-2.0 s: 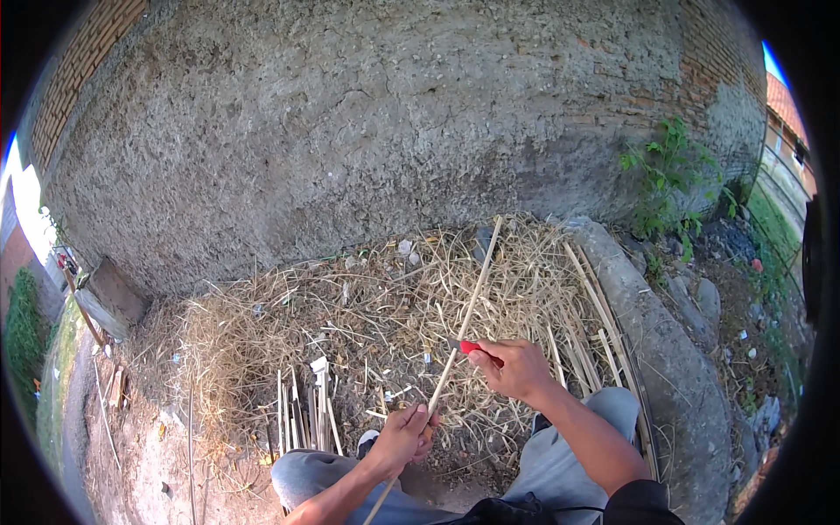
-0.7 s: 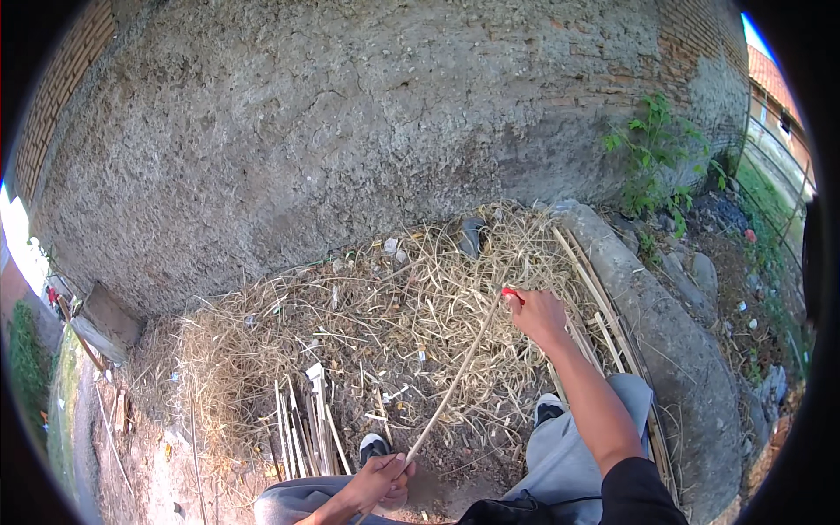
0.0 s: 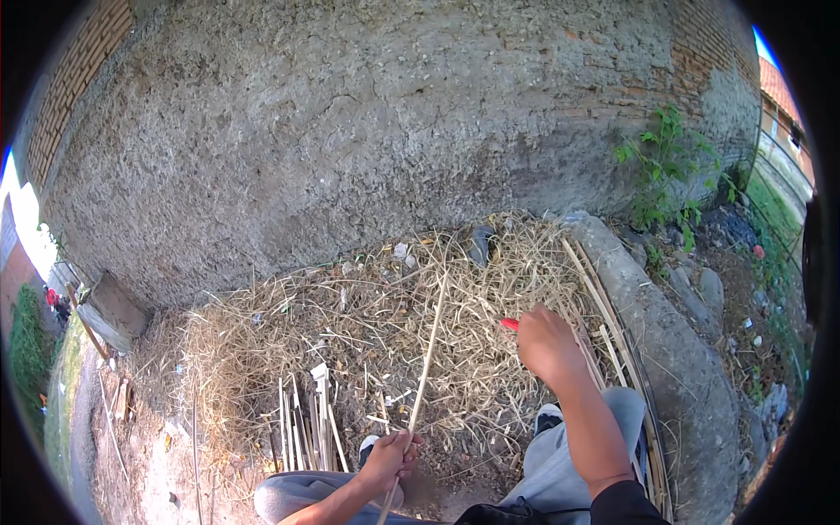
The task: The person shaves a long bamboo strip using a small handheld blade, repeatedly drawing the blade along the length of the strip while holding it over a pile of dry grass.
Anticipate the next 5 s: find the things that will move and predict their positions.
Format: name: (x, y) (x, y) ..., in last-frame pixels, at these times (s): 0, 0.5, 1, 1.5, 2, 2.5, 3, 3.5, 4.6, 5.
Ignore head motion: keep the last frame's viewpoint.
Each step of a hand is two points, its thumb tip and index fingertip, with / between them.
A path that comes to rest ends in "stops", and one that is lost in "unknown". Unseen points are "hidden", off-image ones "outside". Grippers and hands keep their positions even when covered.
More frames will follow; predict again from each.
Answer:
long bamboo strip: (420, 394) (424, 394) (423, 395) (466, 336) (445, 380) (433, 388) (437, 388) (435, 383) (448, 411) (447, 423)
red utility knife: (520, 328) (531, 307) (481, 302) (472, 338) (505, 335) (464, 389) (457, 403) (456, 397) (493, 351) (498, 351)
left hand: (406, 431)/(419, 443) (411, 427)/(424, 439) (416, 427)/(427, 437) (430, 418)/(440, 426) (428, 413)/(440, 422) (423, 408)/(438, 416) (425, 413)/(438, 424) (424, 414)/(437, 425) (429, 452)/(433, 465) (424, 468)/(430, 476)
right hand: (526, 339)/(526, 334) (509, 323)/(516, 291) (474, 423)/(503, 382) (482, 466)/(486, 455) (506, 354)/(504, 338) (464, 393)/(463, 382) (451, 408)/(458, 394) (450, 403)/(458, 387) (481, 355)/(485, 352) (492, 350)/(495, 349)

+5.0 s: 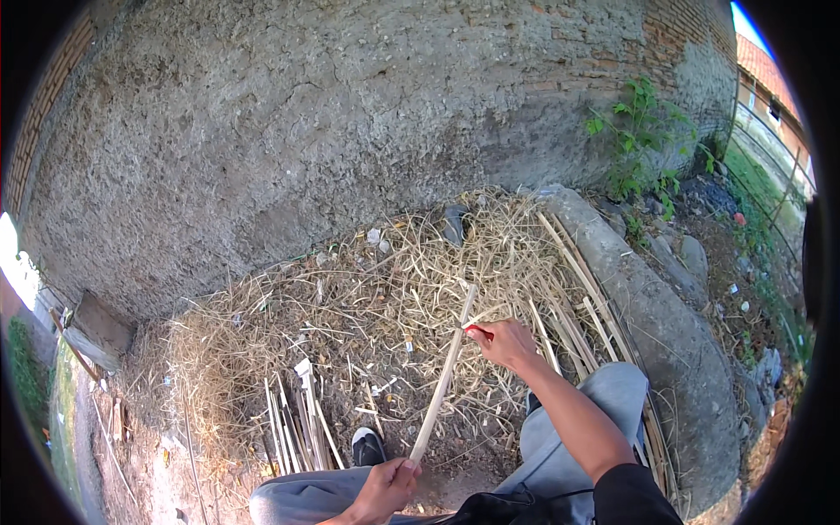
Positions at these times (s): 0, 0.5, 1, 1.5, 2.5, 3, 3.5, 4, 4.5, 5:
long bamboo strip: (433, 411) (426, 427) (427, 438) (380, 422) (428, 371) (428, 384) (424, 382) (439, 387) (435, 403) (430, 420)
red utility knife: (479, 332) (480, 334) (488, 338) (455, 336) (450, 386) (466, 382) (463, 381) (478, 359) (478, 358) (481, 350)
left hand: (414, 460)/(422, 467) (400, 477)/(404, 491) (389, 511)/(394, 523) (368, 472)/(380, 481) (419, 400)/(428, 406) (427, 406)/(432, 412) (423, 399)/(433, 406) (436, 413)/(444, 420) (427, 433)/(429, 436) (422, 461)/(422, 463)
right hand: (473, 331)/(476, 329) (473, 332)/(481, 340) (479, 344)/(492, 350) (452, 342)/(462, 345) (446, 391)/(456, 379) (464, 382)/(464, 381) (459, 381)/(461, 379) (474, 359)/(474, 363) (474, 354)/(474, 359) (473, 348)/(474, 352)

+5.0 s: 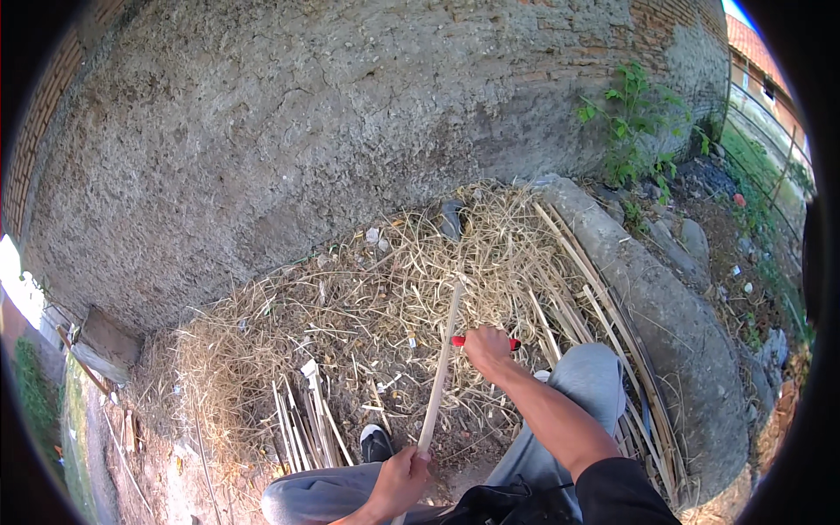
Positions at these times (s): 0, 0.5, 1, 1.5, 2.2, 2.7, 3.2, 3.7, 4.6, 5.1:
long bamboo strip: (432, 413) (430, 435) (419, 449) (379, 441) (438, 360) (441, 371) (445, 374) (443, 374) (419, 369) (423, 375)
red utility knife: (480, 343) (483, 344) (482, 344) (482, 331) (486, 317) (494, 319) (493, 317) (487, 312) (451, 369) (462, 355)
left hand: (425, 455)/(426, 457) (414, 489)/(418, 498) (387, 520)/outside (354, 498)/(364, 508) (417, 392)/(431, 409) (436, 402)/(448, 414) (438, 394)/(434, 376) (421, 385)/(454, 402) (409, 383)/(424, 402) (415, 383)/(424, 402)
right hand: (472, 341)/(474, 345) (476, 345)/(477, 349) (476, 343)/(476, 345) (479, 338)/(484, 337) (460, 293)/(457, 304) (464, 297)/(466, 308) (467, 296)/(466, 305) (471, 293)/(461, 297) (443, 372)/(454, 368) (457, 354)/(457, 354)

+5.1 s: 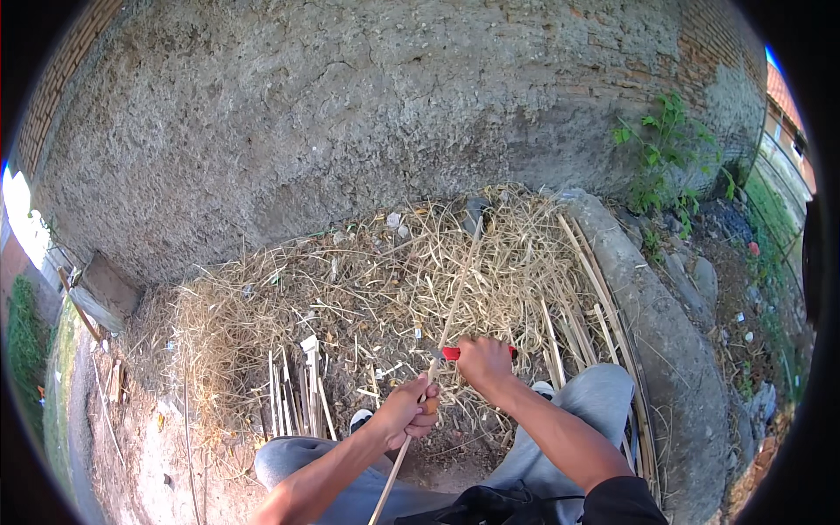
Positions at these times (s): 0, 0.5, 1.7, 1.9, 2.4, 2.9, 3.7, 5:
long bamboo strip: (433, 367) (446, 395) (411, 395) (426, 379) (446, 374) (429, 372) (447, 373) (448, 372)
red utility knife: (472, 353) (514, 329) (484, 351) (474, 371) (473, 357) (468, 357) (495, 346) (497, 344)
left hand: (423, 374)/(430, 395) (418, 428)/(419, 452) (402, 420)/(401, 439) (424, 418)/(414, 431) (431, 393)/(437, 416) (427, 398)/(421, 417) (432, 386)/(440, 416) (405, 369)/(423, 381)
right hand: (468, 351)/(467, 351) (511, 327)/(510, 330) (476, 356)/(485, 360) (469, 376)/(470, 371) (466, 359)/(470, 361) (461, 359)/(470, 358) (465, 332)/(463, 337) (470, 329)/(469, 335)

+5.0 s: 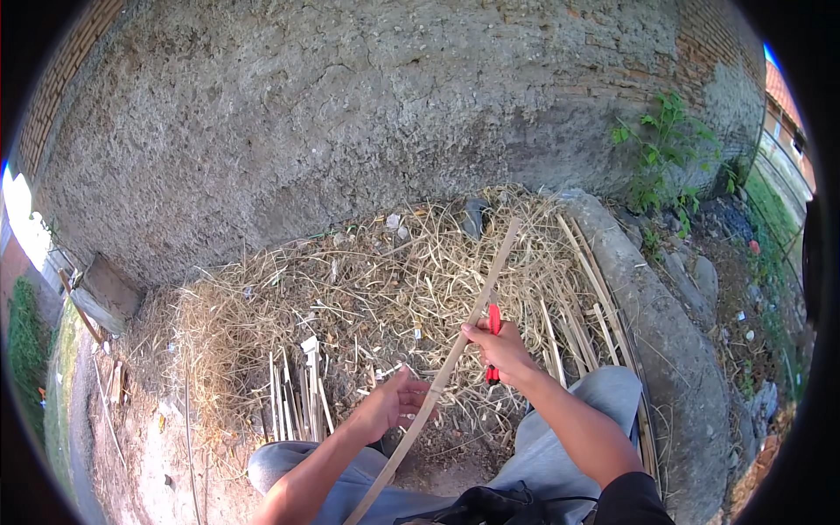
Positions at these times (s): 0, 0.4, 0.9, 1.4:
long bamboo strip: (445, 371) (440, 376) (419, 367) (418, 368)
red utility knife: (493, 343) (490, 343) (457, 364) (446, 378)
left hand: (402, 368)/(420, 380) (418, 398)/(429, 426) (405, 386)/(421, 408) (405, 390)/(415, 410)
right hand: (466, 328)/(466, 334) (461, 334)/(463, 335) (456, 367)/(447, 344) (441, 383)/(452, 379)

